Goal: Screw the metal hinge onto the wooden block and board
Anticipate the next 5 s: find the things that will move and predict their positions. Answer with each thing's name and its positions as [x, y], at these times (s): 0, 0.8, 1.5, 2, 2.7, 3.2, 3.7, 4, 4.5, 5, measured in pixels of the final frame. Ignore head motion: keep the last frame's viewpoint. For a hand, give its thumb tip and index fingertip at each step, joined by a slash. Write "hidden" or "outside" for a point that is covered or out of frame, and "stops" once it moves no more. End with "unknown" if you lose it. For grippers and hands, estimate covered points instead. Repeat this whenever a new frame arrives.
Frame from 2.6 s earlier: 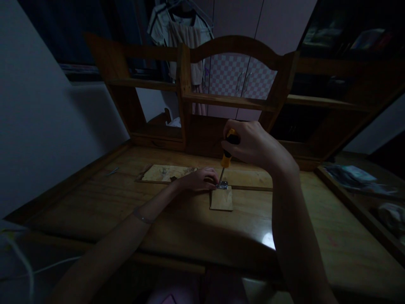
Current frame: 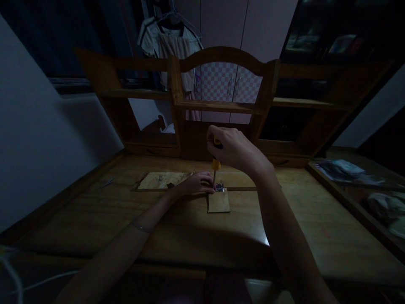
right hand: [211, 144]/[209, 144] [212, 142]/[210, 140] [212, 141]/[214, 140] [214, 141]/[217, 140] [217, 145]/[215, 140] stops

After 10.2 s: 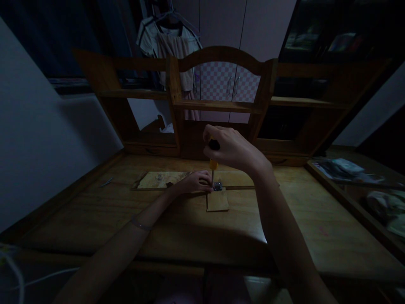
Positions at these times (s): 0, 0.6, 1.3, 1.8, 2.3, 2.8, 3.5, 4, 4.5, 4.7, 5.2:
yellow and black screwdriver: [213, 162] [215, 154] [216, 140] [249, 127] [272, 127] [246, 155] [233, 159] [237, 156] [233, 158] [232, 159] [230, 160]
small metal screw: [212, 187] [212, 183] [207, 168] hidden hidden hidden hidden hidden hidden hidden hidden
left hand: [215, 191]/[212, 188] [215, 186]/[212, 184] [209, 169]/[207, 171] [174, 159]/[172, 161] [129, 166]/[121, 166] [227, 189]/[223, 183] [226, 191]/[221, 186] [225, 193]/[222, 189] stops
right hand: [209, 148]/[206, 145] [213, 140]/[209, 132] [218, 123]/[214, 108] [256, 104]/[256, 90] [284, 97]/[285, 85] [248, 135]/[251, 130] [232, 142]/[233, 137] [236, 141]/[238, 134] [231, 143]/[232, 137] stops

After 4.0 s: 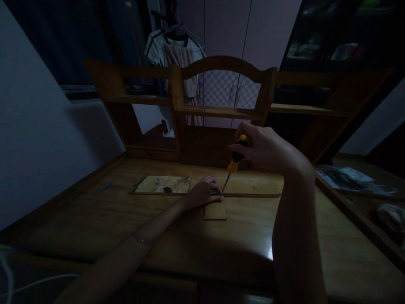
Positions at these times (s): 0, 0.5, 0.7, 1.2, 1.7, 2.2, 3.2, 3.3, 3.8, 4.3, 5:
yellow and black screwdriver: [235, 163] [230, 164] [229, 166] [228, 167] [226, 167] [225, 165] [221, 169] [220, 169] [225, 169] stops
right hand: [233, 147]/[236, 141] [228, 150]/[230, 144] [227, 150]/[229, 144] [226, 150]/[228, 144] [225, 150]/[226, 145] [221, 146]/[226, 142] [216, 154]/[215, 152] [217, 154]/[215, 153] [221, 151]/[221, 151] [221, 153]/[221, 146] [220, 149]/[224, 151]

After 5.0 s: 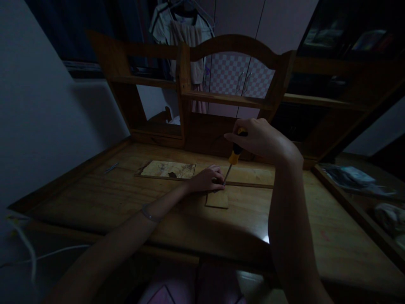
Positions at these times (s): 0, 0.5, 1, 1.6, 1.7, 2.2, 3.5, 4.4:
right hand: [229, 135]/[233, 138] [231, 134]/[233, 137] [230, 133]/[232, 134] [232, 135]/[234, 136] [234, 136]/[232, 136] [235, 134]/[234, 137] [239, 136]/[243, 138] [232, 139]/[234, 134]

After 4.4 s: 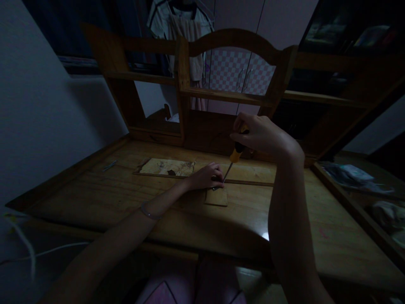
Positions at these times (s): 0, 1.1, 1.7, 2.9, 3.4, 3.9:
yellow and black screwdriver: [236, 155] [231, 148] [235, 132] [261, 121] [283, 117] [289, 115]
small metal screw: [223, 183] [223, 182] [220, 166] hidden hidden hidden
left hand: [224, 187]/[222, 183] [226, 184]/[224, 182] [221, 166]/[219, 168] [204, 155]/[207, 155] [121, 162]/[114, 161] [144, 140]/[140, 142]
right hand: [232, 136]/[234, 131] [230, 131]/[226, 125] [237, 113]/[236, 94] [271, 98]/[278, 82] [297, 92]/[312, 71] [303, 88]/[315, 73]

